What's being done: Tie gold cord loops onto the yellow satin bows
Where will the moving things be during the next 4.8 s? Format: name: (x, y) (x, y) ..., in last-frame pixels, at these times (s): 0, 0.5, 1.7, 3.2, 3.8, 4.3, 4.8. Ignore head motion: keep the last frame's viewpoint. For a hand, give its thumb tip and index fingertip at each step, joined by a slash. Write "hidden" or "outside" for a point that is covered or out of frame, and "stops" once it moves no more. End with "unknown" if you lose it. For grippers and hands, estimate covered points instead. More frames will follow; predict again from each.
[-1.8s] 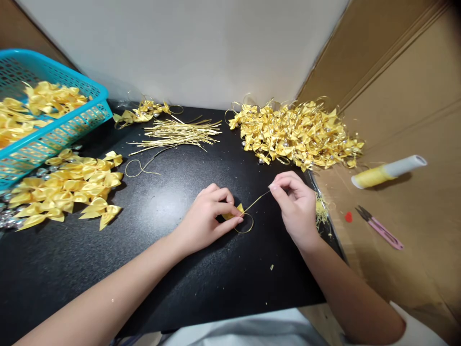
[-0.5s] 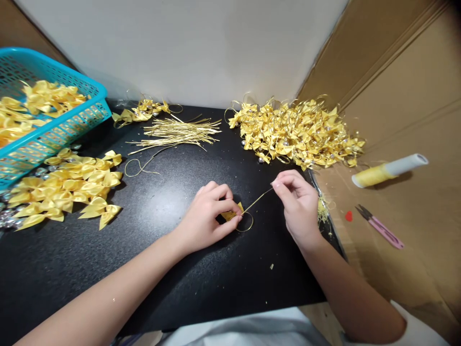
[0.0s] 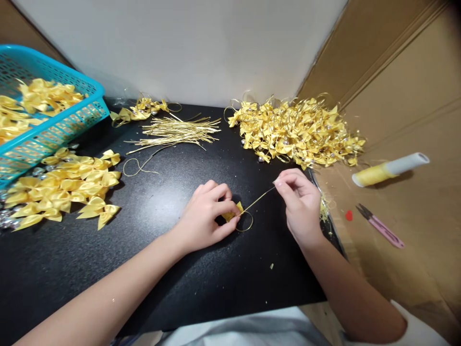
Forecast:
yellow satin bow with gold loop: (234, 211) (234, 212) (230, 212) (233, 211) (227, 222) (225, 223) (237, 208)
pink thread snips: (380, 226) (380, 226) (380, 226) (380, 226) (372, 218) (378, 221) (337, 212)
needle with yellow thread: (259, 198) (260, 199) (240, 210) (243, 211) (253, 212) (253, 212) hidden
left hand: (238, 216)/(237, 218) (237, 216)/(237, 218) (236, 215)/(235, 217) (236, 219)/(243, 204) (236, 217)/(232, 215) (235, 210)/(231, 214) (242, 194)/(235, 193)
right hand: (276, 180)/(278, 189) (277, 181)/(279, 189) (240, 214)/(243, 218) (246, 211)/(249, 216) (349, 208)/(359, 203) (367, 217)/(372, 222) unknown

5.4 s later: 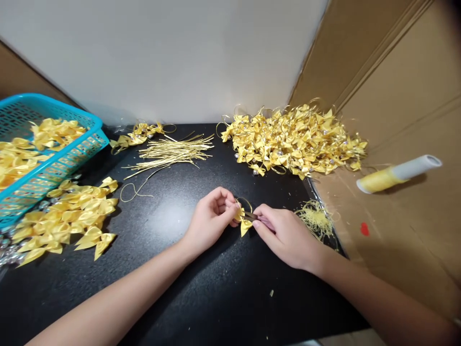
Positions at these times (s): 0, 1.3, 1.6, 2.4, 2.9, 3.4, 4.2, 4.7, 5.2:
yellow satin bow with gold loop: (242, 220) (241, 223) (241, 221) (242, 222) (242, 222) (199, 241) (214, 199) (218, 195) (213, 192)
pink thread snips: (262, 220) (267, 218) (286, 196) (265, 220) (286, 212) (331, 199) (359, 213) (363, 218) (363, 218)
left hand: (245, 205)/(235, 206) (243, 208)/(238, 207) (242, 207)/(237, 206) (242, 211)/(236, 208) (242, 211)/(236, 208) (200, 230)/(205, 220) (214, 186)/(212, 177) (199, 189)/(202, 182) (199, 190)/(200, 204)
right hand: (254, 223)/(255, 227) (255, 222)/(262, 233) (276, 201)/(276, 209) (257, 220)/(263, 228) (279, 211)/(283, 218) (326, 202)/(323, 196) (352, 210)/(349, 202) (216, 202)/(220, 223) (219, 195)/(221, 197)

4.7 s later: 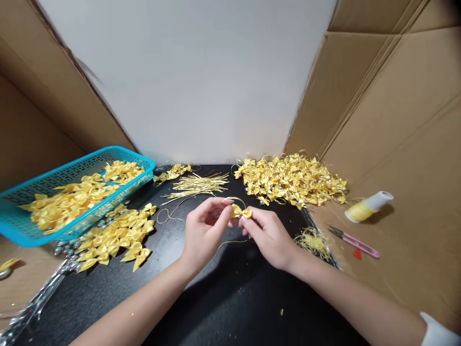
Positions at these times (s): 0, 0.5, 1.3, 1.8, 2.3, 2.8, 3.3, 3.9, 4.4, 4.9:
left hand: (231, 207)/(231, 204) (228, 210)/(227, 221) (229, 213)/(225, 223) (227, 214)/(224, 218) (229, 213)/(227, 221) (227, 216)/(225, 222) (228, 213)/(225, 224) (231, 216)/(227, 220) (230, 212)/(228, 218) (233, 214)/(233, 218)
right hand: (241, 217)/(242, 233) (240, 214)/(241, 216) (240, 212)/(243, 222) (242, 210)/(246, 220) (240, 213)/(242, 225) (240, 213)/(243, 224) (239, 214)/(244, 215) (240, 212)/(242, 215) (243, 210)/(245, 217) (241, 214)/(243, 221)

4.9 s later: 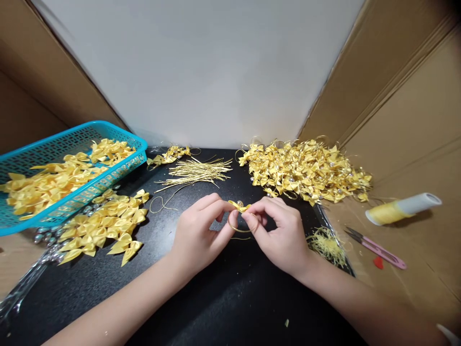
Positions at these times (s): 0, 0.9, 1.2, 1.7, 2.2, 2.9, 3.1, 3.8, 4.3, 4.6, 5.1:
left hand: (236, 213)/(235, 217) (226, 212)/(227, 208) (235, 207)/(233, 211) (234, 203)/(233, 202) (238, 214)/(236, 209) (235, 210)/(235, 207) (234, 209)/(234, 206) (221, 198)/(216, 189) (235, 219)/(235, 219) (220, 223)/(223, 223) (246, 242)/(244, 223)
right hand: (246, 214)/(248, 222) (245, 210)/(247, 218) (251, 207)/(248, 214) (248, 206)/(246, 212) (249, 207)/(247, 214) (240, 215)/(239, 194) (239, 216)/(241, 194) (331, 157)/(336, 138) (368, 142)/(365, 142) (311, 171)/(326, 176) (248, 223)/(243, 219)

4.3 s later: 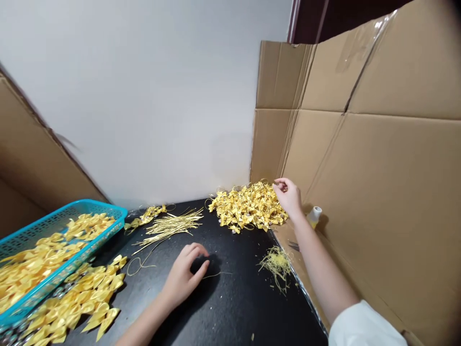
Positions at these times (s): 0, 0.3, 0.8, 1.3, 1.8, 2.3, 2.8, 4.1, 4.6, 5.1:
needle with yellow thread: (215, 275) (215, 275) hidden hidden hidden hidden hidden (209, 261) stops
left hand: (206, 258)/(207, 258) (196, 265)/(198, 265) (203, 261)/(199, 249) (204, 269)/(200, 268) (208, 258)/(204, 254) (223, 286)/(226, 254) (170, 276)/(172, 266) (196, 251)/(195, 270) (208, 262)/(211, 259) (202, 258)/(205, 260)
right hand: (276, 186)/(276, 185) (247, 210)/(254, 211) (204, 250)/(204, 250) (210, 251)/(208, 254) (212, 243)/(212, 248) (242, 228)/(224, 225) (199, 291)/(201, 289) (211, 257)/(210, 262) stops

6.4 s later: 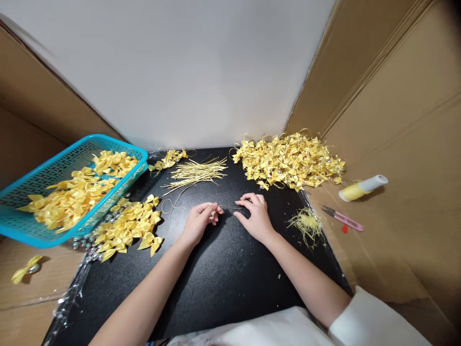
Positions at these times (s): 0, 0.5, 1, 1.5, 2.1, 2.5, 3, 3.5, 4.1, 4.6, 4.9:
needle with yellow thread: (231, 208) (228, 206) (228, 215) (232, 211) (232, 211) (236, 220) (234, 221) hidden hidden hidden hidden
left hand: (220, 204)/(222, 212) (218, 206)/(217, 213) (230, 220)/(232, 211) (227, 209)/(229, 207) (235, 218)/(238, 219) (235, 219)/(237, 225) (235, 221)/(234, 230) (225, 207)/(229, 203) (233, 217)/(232, 210) (236, 231)/(236, 226) (238, 238)/(237, 235)
right hand: (236, 212)/(234, 205) (241, 206)/(239, 209) (238, 210)/(237, 213) (235, 215)/(236, 218) (238, 213)/(237, 215) (235, 215)/(231, 215) (233, 216)/(228, 212) (232, 215)/(231, 217) (232, 215)/(233, 216) (235, 223)/(236, 224) (235, 229)/(237, 234)

